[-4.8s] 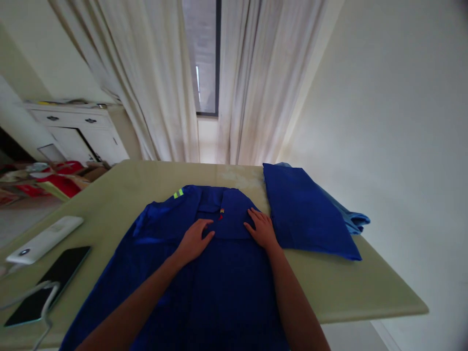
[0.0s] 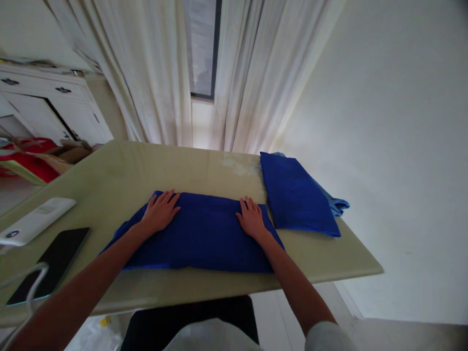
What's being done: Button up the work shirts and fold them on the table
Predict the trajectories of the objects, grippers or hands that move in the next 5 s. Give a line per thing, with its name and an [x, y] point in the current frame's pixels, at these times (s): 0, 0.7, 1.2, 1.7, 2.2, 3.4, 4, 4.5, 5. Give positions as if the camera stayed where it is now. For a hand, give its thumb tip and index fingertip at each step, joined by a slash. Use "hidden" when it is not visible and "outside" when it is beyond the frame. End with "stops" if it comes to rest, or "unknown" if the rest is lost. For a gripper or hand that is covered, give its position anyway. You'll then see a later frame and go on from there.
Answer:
dark blue work shirt: [205, 233] [200, 240] [201, 239] [203, 233] [201, 228] [202, 232] [215, 268] [303, 189] [304, 198]
left hand: [182, 210]/[182, 197] [190, 222]/[194, 206] [185, 213]/[188, 200] [193, 232]/[195, 216] [196, 244]/[204, 228] [175, 205]/[172, 194] [197, 221]/[200, 211] [269, 221]/[265, 216] [267, 236]/[275, 237]
right hand: [231, 214]/[236, 200] [210, 225]/[218, 207] [224, 216]/[227, 202] [223, 231]/[224, 215] [220, 242]/[215, 225] [231, 209]/[239, 199] [260, 258]/[260, 256] [279, 166]/[278, 149] [266, 193]/[272, 186]

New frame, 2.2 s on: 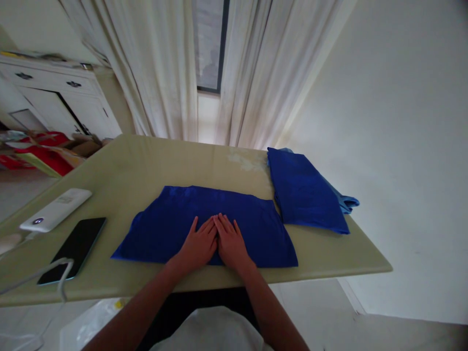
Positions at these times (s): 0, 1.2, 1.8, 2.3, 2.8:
dark blue work shirt: [211, 219] [211, 224] [225, 258] [313, 183] [313, 193]
left hand: [206, 235]/[213, 220] [185, 197]/[181, 186] [206, 213]/[209, 203] [277, 215]/[273, 210] [275, 229]/[283, 230]
right hand: [229, 233]/[224, 217] [239, 203]/[246, 192] [269, 250]/[268, 248] [289, 160]/[289, 142] [274, 188]/[280, 181]

